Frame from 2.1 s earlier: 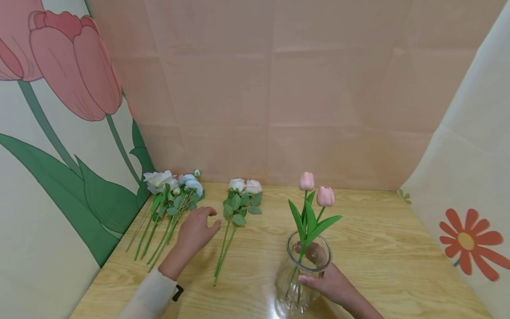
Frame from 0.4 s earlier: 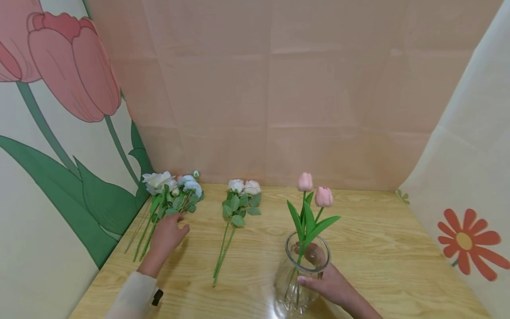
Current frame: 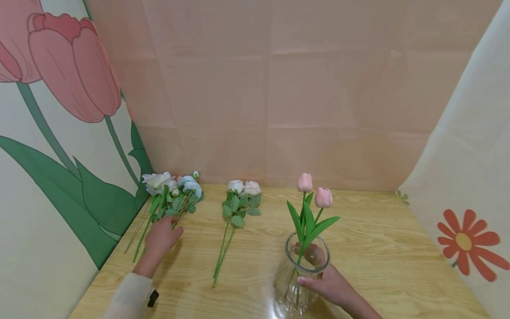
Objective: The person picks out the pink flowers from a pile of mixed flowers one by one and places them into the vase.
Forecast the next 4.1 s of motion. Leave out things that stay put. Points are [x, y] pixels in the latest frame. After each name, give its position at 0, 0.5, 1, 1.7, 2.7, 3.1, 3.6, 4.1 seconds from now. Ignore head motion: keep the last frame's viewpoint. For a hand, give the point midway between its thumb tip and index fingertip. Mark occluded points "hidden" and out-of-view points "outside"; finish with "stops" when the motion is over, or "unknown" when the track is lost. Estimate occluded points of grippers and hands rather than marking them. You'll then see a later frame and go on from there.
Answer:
left hand: [192, 224] [186, 226] [183, 229] [181, 235] [181, 236] [181, 234] [181, 232] [183, 230]

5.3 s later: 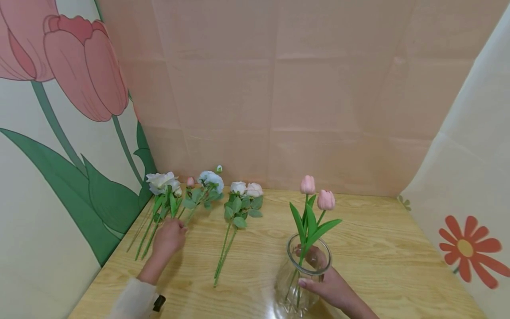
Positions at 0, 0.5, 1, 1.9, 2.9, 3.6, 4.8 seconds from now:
light blue flower stem with leaves: [202, 197] [208, 201] [212, 203] [215, 206] stops
left hand: [198, 228] [203, 230] [207, 232] [213, 238] [213, 244] [206, 235] [197, 225]

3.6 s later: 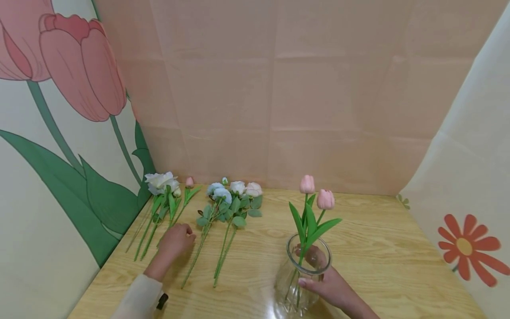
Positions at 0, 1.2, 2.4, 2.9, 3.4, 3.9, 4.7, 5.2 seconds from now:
pink tulip with green leaves: [185, 204] [185, 204] [185, 204] [185, 204] [186, 205] [184, 204] [185, 196] [188, 194]
left hand: [206, 235] [197, 225] [192, 222] [192, 221] [194, 222] [191, 221] [190, 219] [191, 216]

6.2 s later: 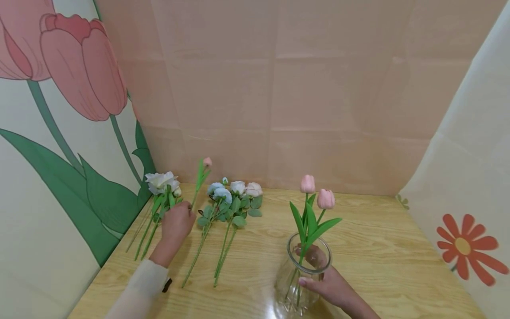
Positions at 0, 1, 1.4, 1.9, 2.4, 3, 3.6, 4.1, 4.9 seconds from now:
pink tulip with green leaves: [198, 186] [213, 184] [217, 184] [224, 183] [232, 184] [241, 186] [251, 186] [255, 186] [260, 184]
left hand: [203, 210] [218, 211] [222, 213] [230, 215] [239, 216] [248, 220] [256, 222] [262, 222] [274, 224]

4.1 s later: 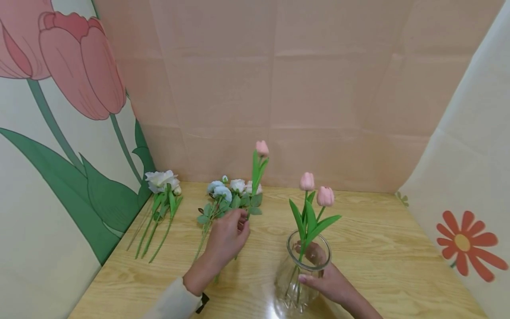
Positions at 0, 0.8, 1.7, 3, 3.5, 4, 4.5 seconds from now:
pink tulip with green leaves: [255, 184] [259, 182] [259, 177] [267, 170] [275, 177] [282, 181] [287, 185]
left hand: [262, 220] [274, 222] [283, 212] [297, 206] [301, 211] [306, 215] [309, 219]

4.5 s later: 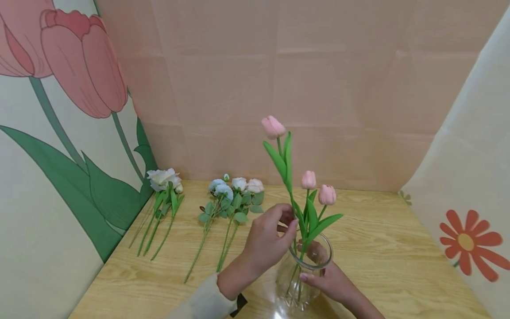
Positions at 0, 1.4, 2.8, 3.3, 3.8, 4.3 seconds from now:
pink tulip with green leaves: [288, 183] [304, 198] [308, 211] [306, 217] stops
left hand: [310, 218] [317, 234] [315, 243] [313, 245] [306, 242] [296, 238]

